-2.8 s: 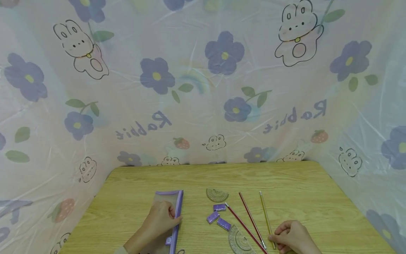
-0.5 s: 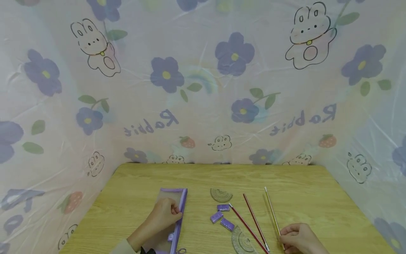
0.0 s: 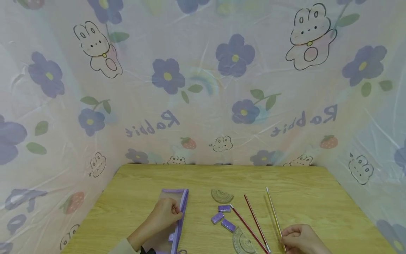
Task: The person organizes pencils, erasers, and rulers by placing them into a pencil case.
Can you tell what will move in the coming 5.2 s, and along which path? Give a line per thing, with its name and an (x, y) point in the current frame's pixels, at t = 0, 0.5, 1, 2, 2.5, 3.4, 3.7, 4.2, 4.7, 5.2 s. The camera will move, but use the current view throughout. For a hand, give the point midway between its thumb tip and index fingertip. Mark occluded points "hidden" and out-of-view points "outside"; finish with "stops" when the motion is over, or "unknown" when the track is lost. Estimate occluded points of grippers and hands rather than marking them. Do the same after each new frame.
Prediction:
yellow pencil: (276, 219) (276, 219) (271, 217) (262, 213) (257, 214) (244, 215) (242, 214) (237, 213) (231, 215) (223, 219)

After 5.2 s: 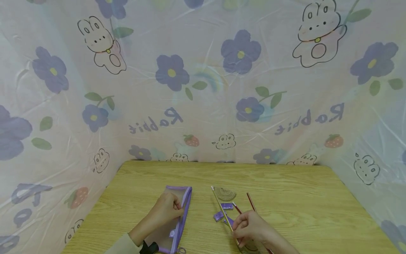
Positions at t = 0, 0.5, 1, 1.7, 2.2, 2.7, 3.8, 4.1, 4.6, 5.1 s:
yellow pencil: (226, 217) (215, 220) (207, 221) (200, 222) (193, 218) (189, 216) (183, 216) (182, 216) stops
right hand: (234, 236) (224, 240) (215, 240) (208, 236) (199, 233) (192, 232) (182, 234) (182, 233) (183, 231) (185, 227)

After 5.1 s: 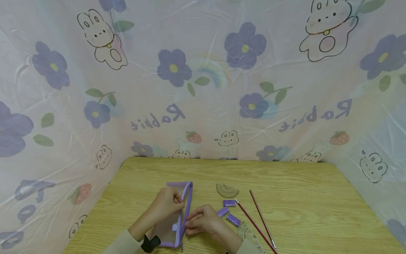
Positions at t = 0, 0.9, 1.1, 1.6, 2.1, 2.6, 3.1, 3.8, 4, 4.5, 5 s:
right hand: (187, 225) (193, 221) (195, 219) (203, 214) (212, 211) (220, 208) (229, 205) (247, 203) (252, 203) (262, 208) (264, 213)

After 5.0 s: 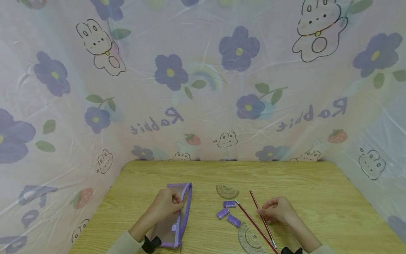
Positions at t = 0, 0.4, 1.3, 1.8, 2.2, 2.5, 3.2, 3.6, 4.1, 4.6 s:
red pencil with silver pattern: (263, 219) (263, 219) (264, 218) (264, 217) (264, 216) (263, 215) (261, 213) (257, 212) (252, 210) (244, 210)
right hand: (263, 213) (263, 215) (264, 217) (264, 215) (264, 213) (264, 213) (263, 209) (260, 208) (255, 207) (248, 207)

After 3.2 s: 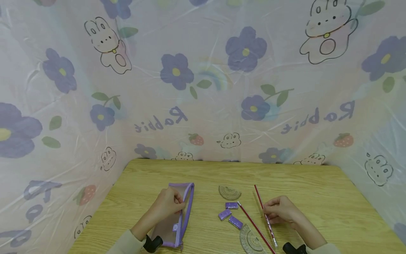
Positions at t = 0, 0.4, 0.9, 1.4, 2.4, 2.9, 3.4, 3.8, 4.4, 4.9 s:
red pencil with silver pattern: (266, 215) (263, 214) (259, 212) (252, 212) (242, 212) (237, 213) (231, 213) (224, 214) (214, 217) (205, 215)
right hand: (265, 212) (263, 211) (258, 209) (251, 209) (241, 209) (236, 209) (230, 210) (223, 211) (212, 214) (204, 214)

